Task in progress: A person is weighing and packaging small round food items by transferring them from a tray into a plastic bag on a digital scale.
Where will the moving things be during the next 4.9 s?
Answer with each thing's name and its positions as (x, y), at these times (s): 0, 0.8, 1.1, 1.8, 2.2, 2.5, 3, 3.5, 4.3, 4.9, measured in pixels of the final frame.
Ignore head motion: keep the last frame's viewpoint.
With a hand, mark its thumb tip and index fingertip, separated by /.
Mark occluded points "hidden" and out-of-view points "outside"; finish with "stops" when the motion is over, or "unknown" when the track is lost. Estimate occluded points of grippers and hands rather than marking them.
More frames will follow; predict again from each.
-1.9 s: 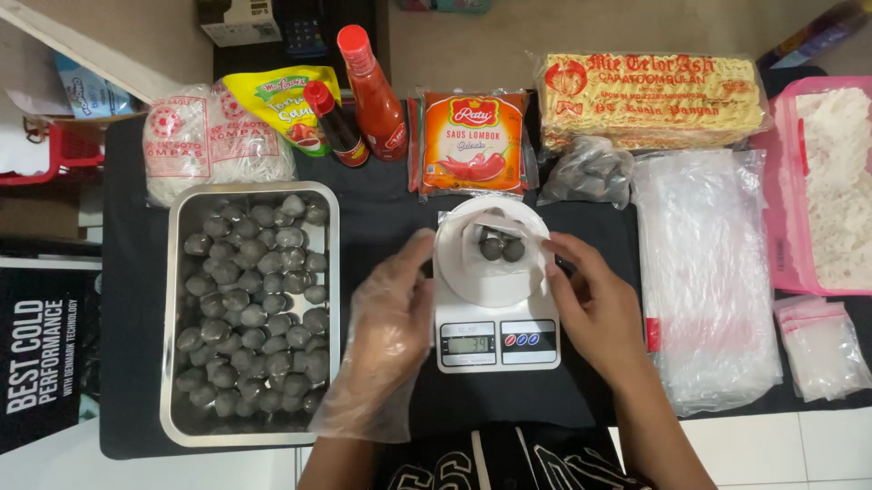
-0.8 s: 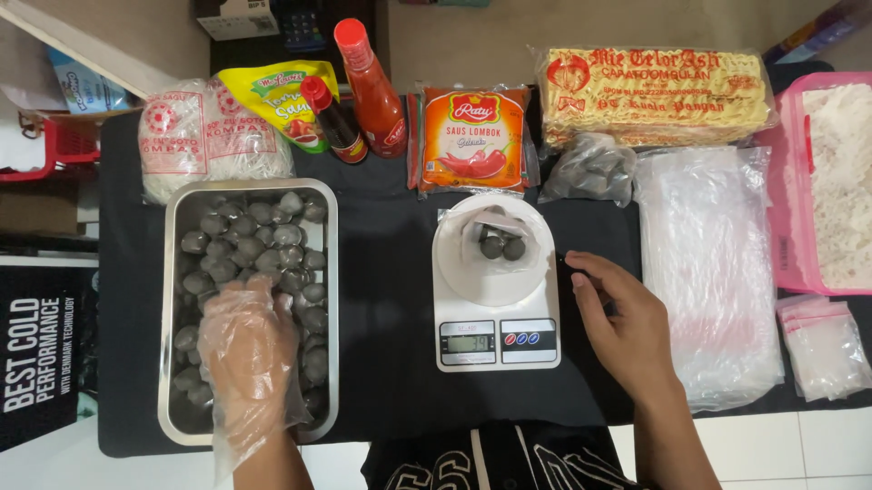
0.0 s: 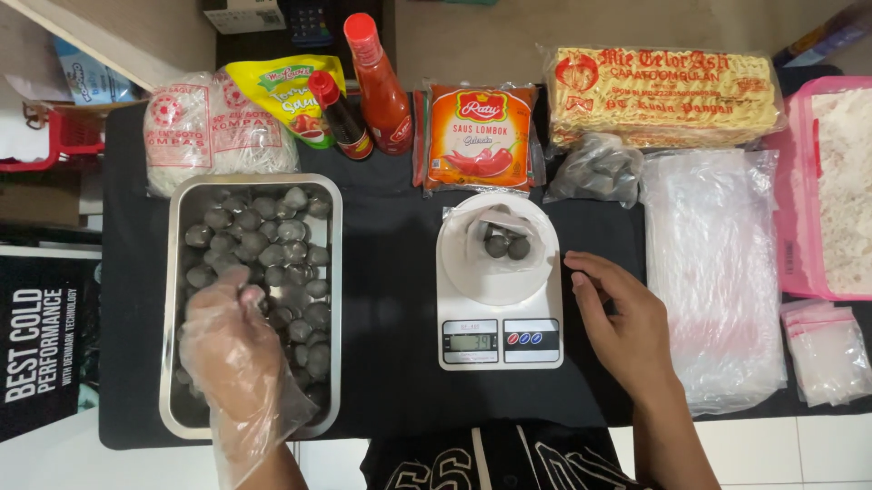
first handful of gray balls: (249, 290) (428, 265) (489, 258) (476, 256) (473, 249) hidden hidden hidden hidden hidden
left hand: (243, 282)/(251, 318) (440, 273)/(428, 246) (503, 272)/(492, 245) (487, 263)/(474, 235) (476, 261)/(470, 232) (465, 258)/(471, 238) (464, 258)/(466, 242) (469, 263)/(465, 248) (468, 260)/(463, 241) (471, 264)/(469, 246)
right hand: (579, 280)/(565, 262) (562, 243)/(551, 229) (529, 235)/(528, 222) (532, 235)/(525, 228) (535, 239)/(528, 229) (537, 239)/(530, 229) (533, 251)/(537, 231) (538, 255)/(533, 240) (534, 264)/(532, 241) (539, 258)/(541, 239)

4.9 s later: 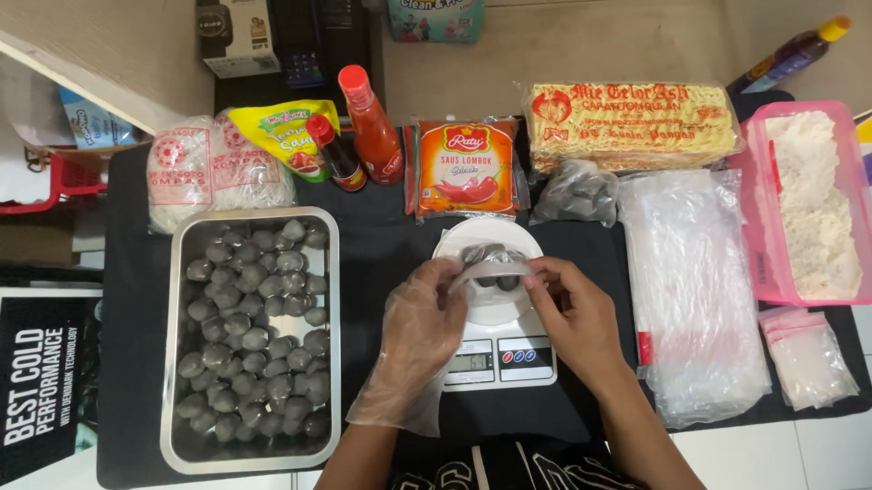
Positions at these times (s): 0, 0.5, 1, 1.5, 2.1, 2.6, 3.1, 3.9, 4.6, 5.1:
second handful of gray balls: hidden hidden hidden hidden hidden hidden (302, 324) (404, 324) (472, 273) (469, 267)
left hand: (464, 290)/(461, 272) (464, 294)/(463, 276) (466, 293)/(461, 289) (462, 286)/(436, 250) (301, 299)/(289, 280) (312, 310)/(304, 282) (323, 321)/(317, 313) (425, 327)/(409, 304) (495, 280)/(490, 260) (494, 280)/(489, 266)
right hand: (527, 281)/(528, 264) (530, 286)/(527, 269) (524, 281)/(519, 270) (534, 281)/(546, 251) (616, 281)/(607, 272) (619, 282)/(610, 273) (607, 287)/(596, 278) (510, 260)/(512, 256) (511, 261)/(504, 254) (509, 260)/(502, 252)

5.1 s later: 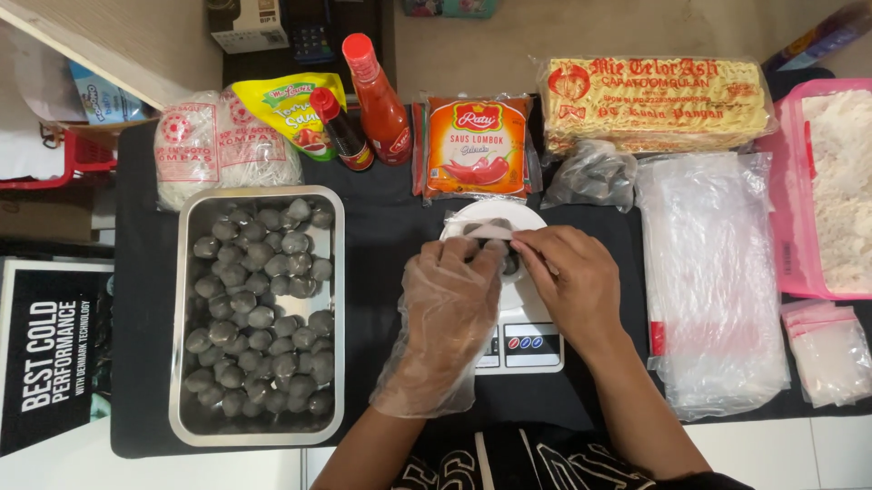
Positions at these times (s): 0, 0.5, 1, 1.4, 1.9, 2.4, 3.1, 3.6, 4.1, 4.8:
third handful of gray balls: hidden hidden hidden hidden hidden hidden hidden hidden (308, 295) (435, 296)
left hand: (502, 264)/(497, 249) (495, 269)/(500, 245) (499, 267)/(500, 238) (483, 263)/(485, 248) (478, 266)/(475, 250) (343, 266)/(347, 254) (300, 290)/(292, 275) (311, 306)/(301, 286) (308, 308)/(298, 287) (450, 305)/(443, 282)
right hand: (518, 243)/(511, 236) (520, 244)/(512, 234) (520, 239)/(512, 232) (521, 245)/(518, 233) (531, 255)/(531, 242) (633, 268)/(624, 261) (617, 279)/(607, 272) (597, 285)/(585, 276) (566, 294)/(555, 281) (535, 268)/(537, 245)

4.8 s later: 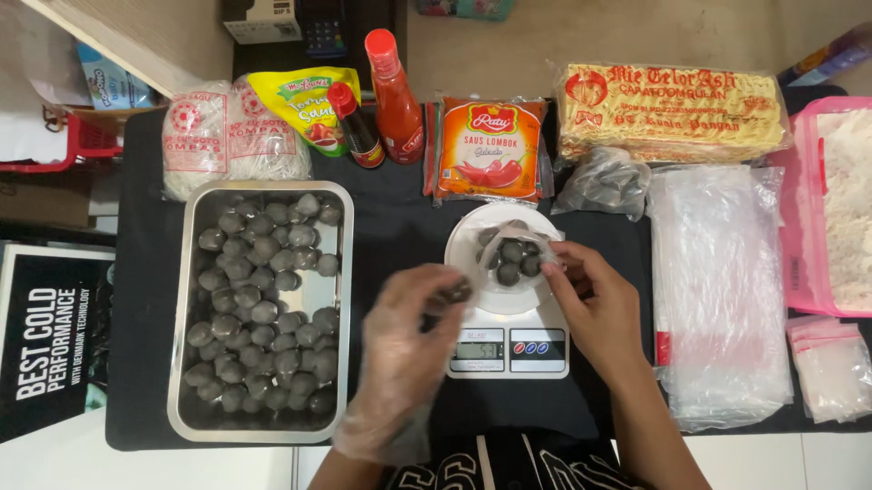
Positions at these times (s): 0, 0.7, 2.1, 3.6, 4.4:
third handful of gray balls: (448, 295) (507, 261) hidden hidden hidden
left hand: (463, 305)/(458, 281) (520, 268)/(515, 246) (502, 267)/(501, 236) (307, 279)/(298, 258) (330, 295)/(323, 263)
right hand: (548, 270)/(551, 248) (551, 245)/(548, 239) (539, 264)/(552, 242) (647, 274)/(640, 270) (621, 279)/(613, 274)

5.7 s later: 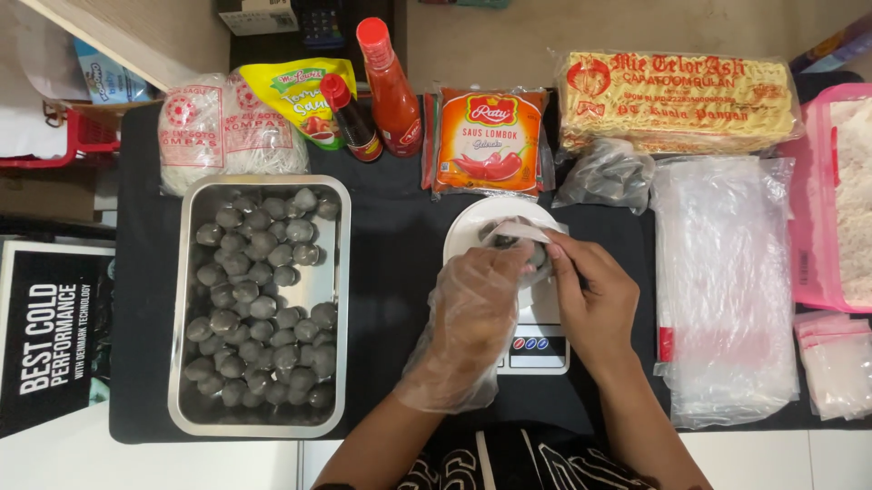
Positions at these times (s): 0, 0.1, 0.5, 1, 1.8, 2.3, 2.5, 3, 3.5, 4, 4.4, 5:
gray food ball: hidden hidden hidden hidden hidden hidden hidden hidden hidden hidden (242, 291) (459, 290)
left hand: (527, 259)/(525, 248) (524, 248)/(510, 250) (532, 259)/(524, 216) (514, 265)/(504, 223) (303, 263)/(294, 247) (278, 274)/(272, 254) (285, 280)/(266, 250) (265, 289)/(263, 271) (227, 294)/(243, 286) (235, 318)/(252, 284) (235, 293)/(242, 274) (465, 299)/(464, 270)
right hand: (554, 245)/(545, 232) (551, 246)/(544, 232) (548, 253)/(543, 235) (554, 254)/(554, 234) (658, 262)/(649, 252) (662, 265)/(651, 253) (660, 264)/(649, 255) (657, 268)/(646, 256) (634, 272)/(624, 261) (597, 277)/(586, 264) (595, 278)/(585, 265) (552, 287)/(559, 255)

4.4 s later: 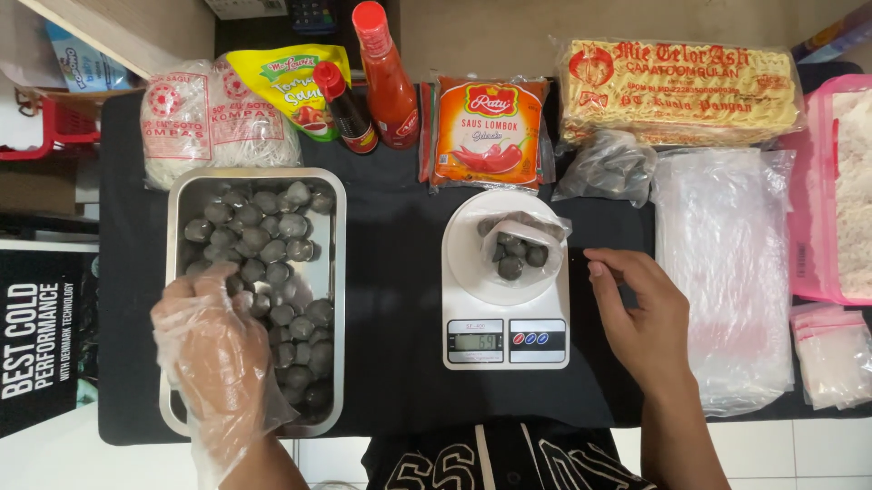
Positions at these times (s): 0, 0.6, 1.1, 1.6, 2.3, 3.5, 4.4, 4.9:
gray food ball: (233, 286) (460, 283) (515, 263) (533, 253) (520, 253) (520, 254) (522, 257) (514, 264)
left hand: (226, 287)/(232, 268) (465, 292)/(464, 262) (527, 277)/(522, 251) (521, 261)/(486, 210) (489, 257)/(490, 225) (470, 264)/(462, 232) (501, 269)/(493, 266) (484, 263)/(483, 244)
right hand: (598, 269)/(587, 256) (553, 279)/(560, 246) (551, 259)/(560, 239) (553, 262)/(559, 243) (538, 260)/(556, 257) (567, 261)/(568, 250) (536, 274)/(548, 263) (557, 266)/(555, 257)

